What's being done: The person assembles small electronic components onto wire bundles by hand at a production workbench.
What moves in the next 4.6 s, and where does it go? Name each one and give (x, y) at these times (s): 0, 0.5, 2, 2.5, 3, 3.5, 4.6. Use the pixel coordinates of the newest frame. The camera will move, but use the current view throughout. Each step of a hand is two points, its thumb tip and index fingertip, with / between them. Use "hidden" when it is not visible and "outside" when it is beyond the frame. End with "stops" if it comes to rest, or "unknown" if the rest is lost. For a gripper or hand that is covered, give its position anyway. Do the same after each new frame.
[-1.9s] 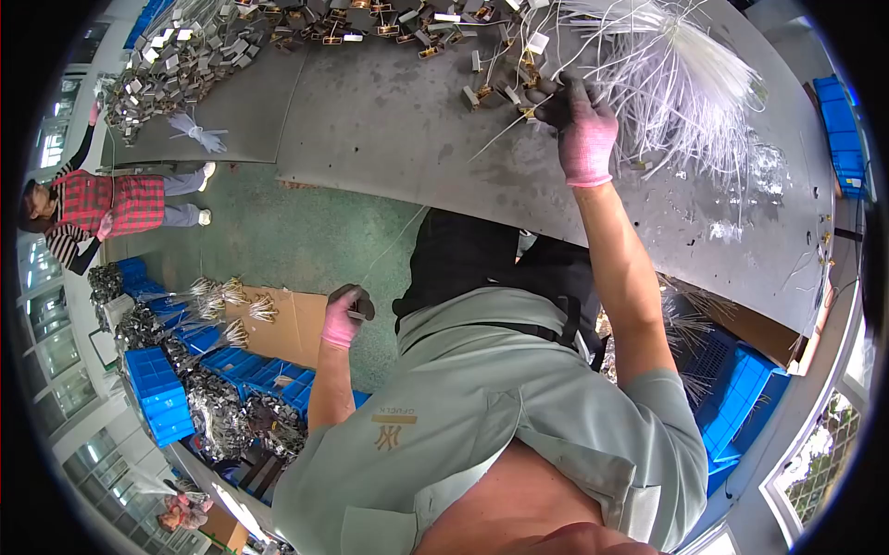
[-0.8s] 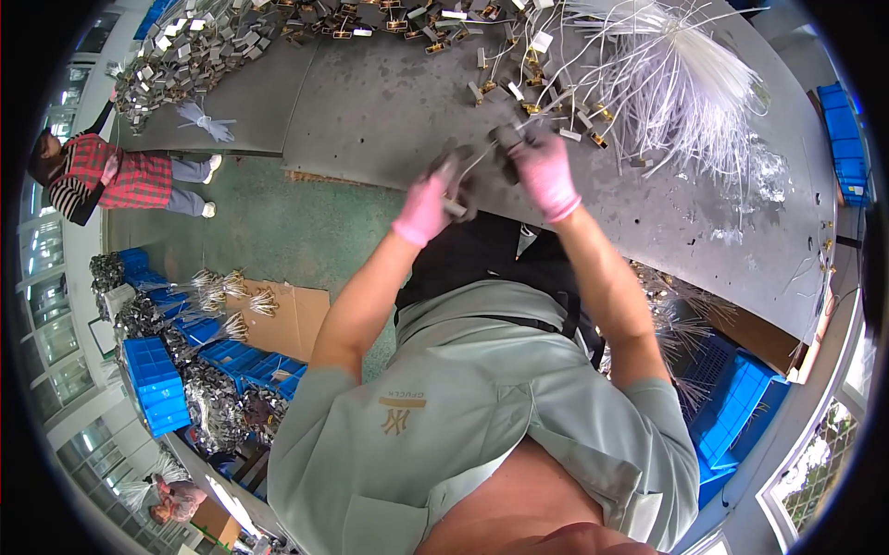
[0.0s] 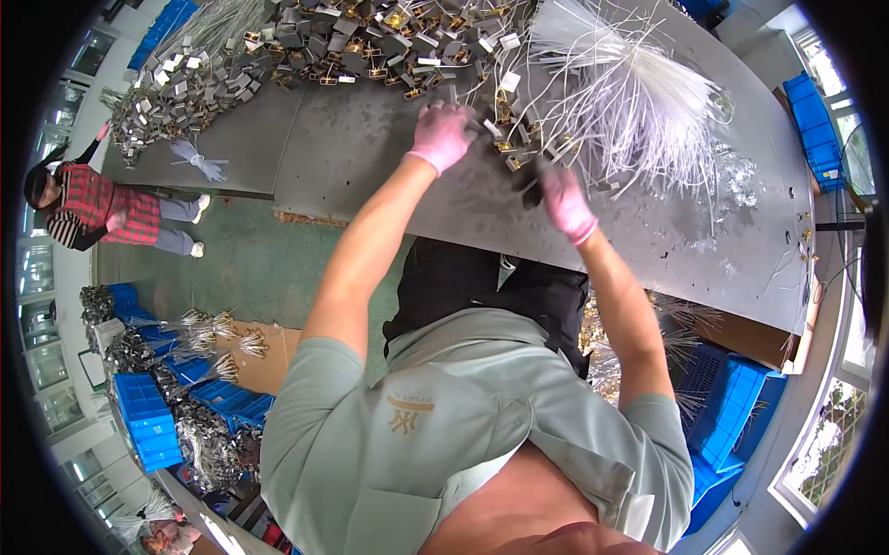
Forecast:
metal and brass component with white wire: hidden (384, 197) (317, 321) (409, 238) hidden hidden hidden
metal and brass component with white wire: hidden hidden hidden hidden hidden (453, 153) (347, 345)
left hand: (471, 136)/(470, 112) (401, 204)/(384, 186) (317, 311)/(323, 300) (403, 223)/(419, 214) (494, 155)/(478, 115) (461, 156)/(461, 132) (352, 330)/(355, 330)
right hand: (539, 161)/(521, 185) (460, 187)/(454, 185) (498, 115)/(488, 121) (452, 199)/(451, 202) (623, 133)/(629, 136) (623, 189)/(627, 191) (510, 122)/(507, 126)

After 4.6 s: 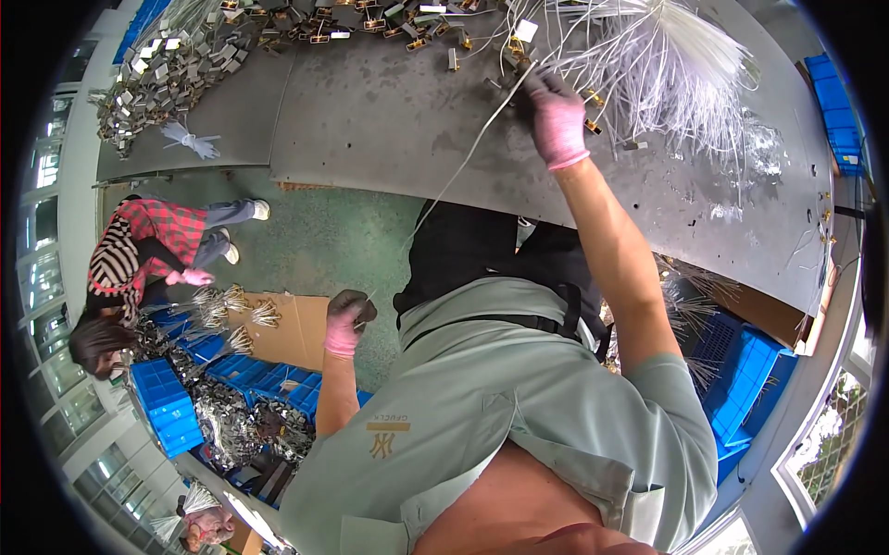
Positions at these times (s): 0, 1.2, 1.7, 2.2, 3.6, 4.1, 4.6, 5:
metal and brass component with white wire: (358, 319) (380, 279) (397, 284) (409, 282) (372, 308) (353, 303) (395, 265) (450, 192)
left hand: (363, 303)/(366, 302) (386, 254)/(393, 243) (401, 265)/(415, 250) (409, 256)/(421, 248) (378, 286)/(387, 277) (349, 280)/(355, 259) (397, 238)/(415, 214) (458, 144)/(471, 127)
right hand: (525, 73)/(522, 78) (572, 65)/(560, 64) (665, 51)/(647, 40) (680, 56)/(663, 40) (487, 93)/(479, 89) (566, 68)/(550, 62) (527, 105)/(526, 102) (490, 123)/(491, 143)

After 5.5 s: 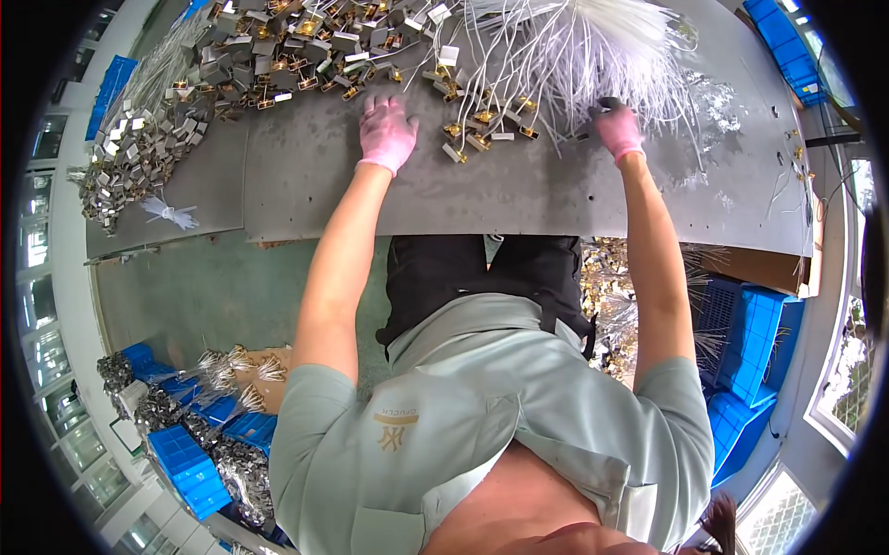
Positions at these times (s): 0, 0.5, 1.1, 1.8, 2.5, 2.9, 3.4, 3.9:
metal and brass component with white wire: hidden (341, 226) (362, 332) (358, 325) (358, 324) (373, 318) (422, 241) (456, 157)
left hand: (412, 120)/(398, 97) (337, 200)/(336, 197) (356, 304)/(364, 310) (355, 295)/(364, 290) (353, 293)/(363, 288) (367, 280)/(378, 282) (409, 173)/(433, 177) (426, 96)/(413, 72)
right hand: (593, 104)/(603, 100) (604, 116)/(602, 125) (588, 148)/(574, 144) (619, 113)/(597, 101) (606, 91)/(584, 82) (610, 66)/(587, 55) (459, 152)/(458, 167) (563, 81)/(542, 82)

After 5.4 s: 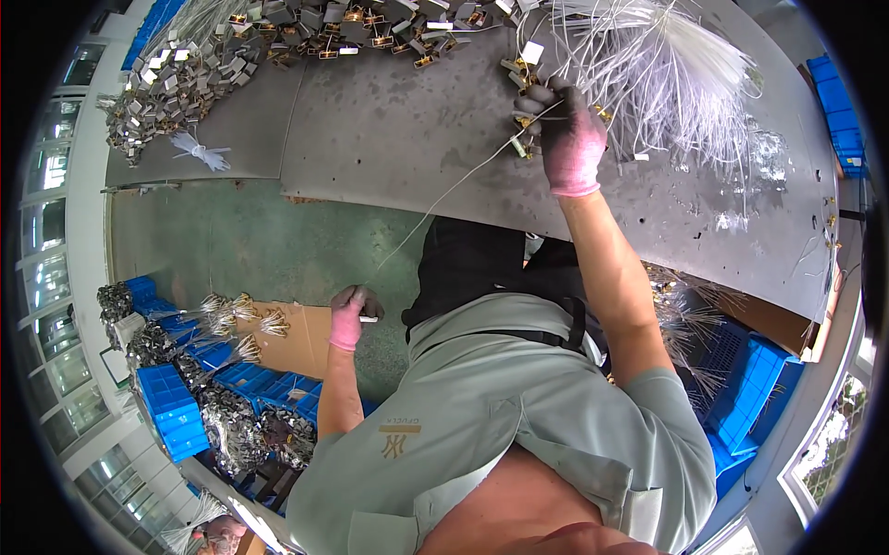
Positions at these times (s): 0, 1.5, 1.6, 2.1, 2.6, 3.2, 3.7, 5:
metal and brass component with white wire: (367, 318) (417, 277) (438, 264) (541, 140) hidden hidden hidden hidden
metal and brass component with white wire: hidden hidden hidden hidden (482, 89) (469, 166) (404, 292) (391, 311)
left hand: (361, 288)/(370, 299) (411, 234)/(428, 249) (430, 212)/(447, 234) (533, 92)/(521, 72) (494, 93)/(482, 58) (483, 172)/(480, 159) (399, 266)/(409, 278) (386, 284)/(390, 261)
right hand: (575, 89)/(545, 82) (552, 106)/(542, 102) (496, 157)/(488, 166) (600, 81)/(592, 91) (556, 172)/(565, 177) (539, 171)/(544, 159) (508, 116)/(496, 114) (622, 72)/(609, 76)

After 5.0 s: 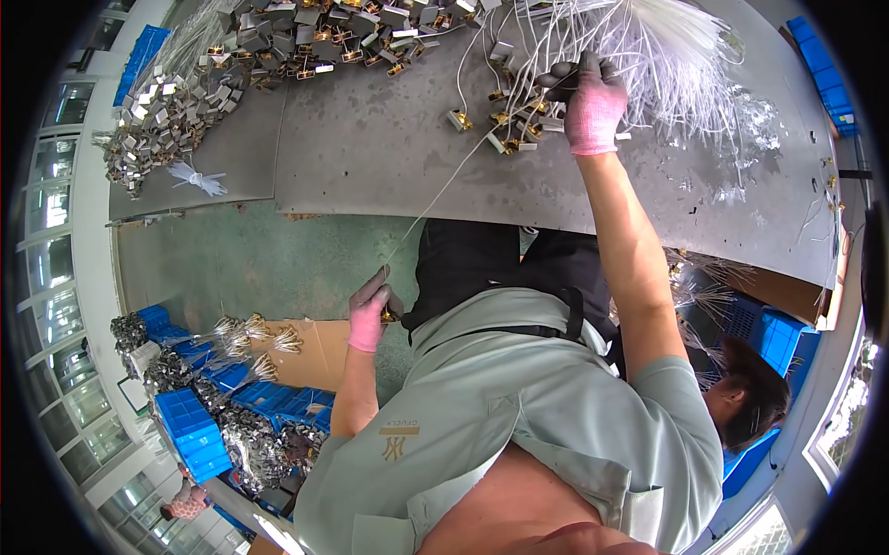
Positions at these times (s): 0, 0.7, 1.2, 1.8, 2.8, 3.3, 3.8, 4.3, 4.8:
metal and brass component with white wire: (388, 315) (387, 311) (417, 288) (444, 205) hidden hidden hidden hidden hidden
metal and brass component with white wire: (460, 121) (460, 121) (460, 121) (460, 121) (455, 99) (381, 229) (369, 336) (370, 322) (377, 316)
left hand: (385, 290)/(387, 267) (385, 283)/(387, 259) (422, 264)/(424, 236) (447, 150)/(460, 145) (475, 99)/(449, 77) (380, 196)/(386, 177) (369, 314)/(384, 286) (359, 298)/(373, 270) (363, 290)/(375, 260)
right hand: (588, 52)/(576, 59) (612, 50)/(604, 51) (492, 132)/(492, 141) (471, 125)/(474, 140) (598, 82)/(595, 83) (585, 160)/(572, 156) (548, 75)/(533, 68) (590, 60)/(577, 59) (621, 56)/(605, 49)

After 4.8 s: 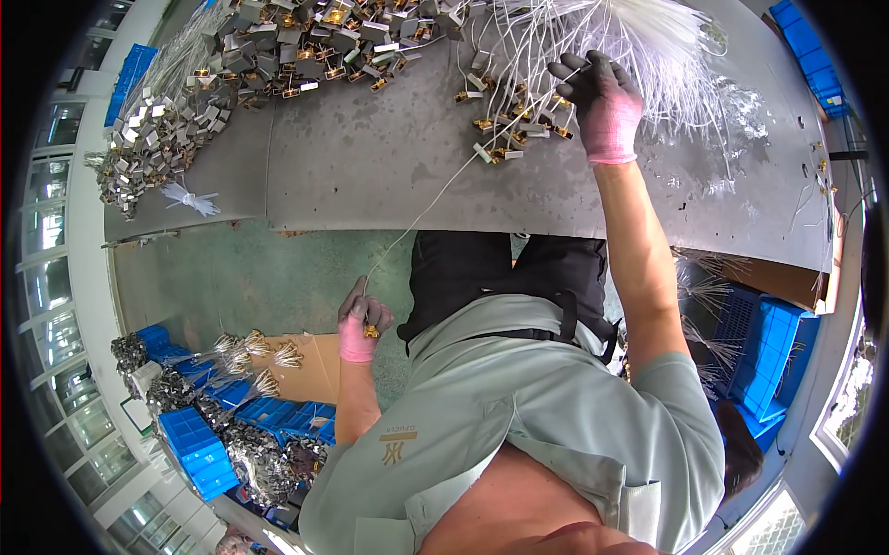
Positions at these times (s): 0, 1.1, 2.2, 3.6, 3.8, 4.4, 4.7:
metal and brass component with white wire: (371, 330) (398, 298) (468, 180) (353, 316) (398, 295) (413, 194) (437, 218)
left hand: (358, 304)/(369, 273) (385, 268)/(405, 236) (449, 106)/(486, 113) (329, 288)/(360, 289) (354, 281)/(390, 269) (406, 183)/(408, 171) (434, 217)/(443, 199)
right hand: (601, 57)/(585, 51) (519, 85)/(515, 106) (481, 122)/(475, 131) unknown

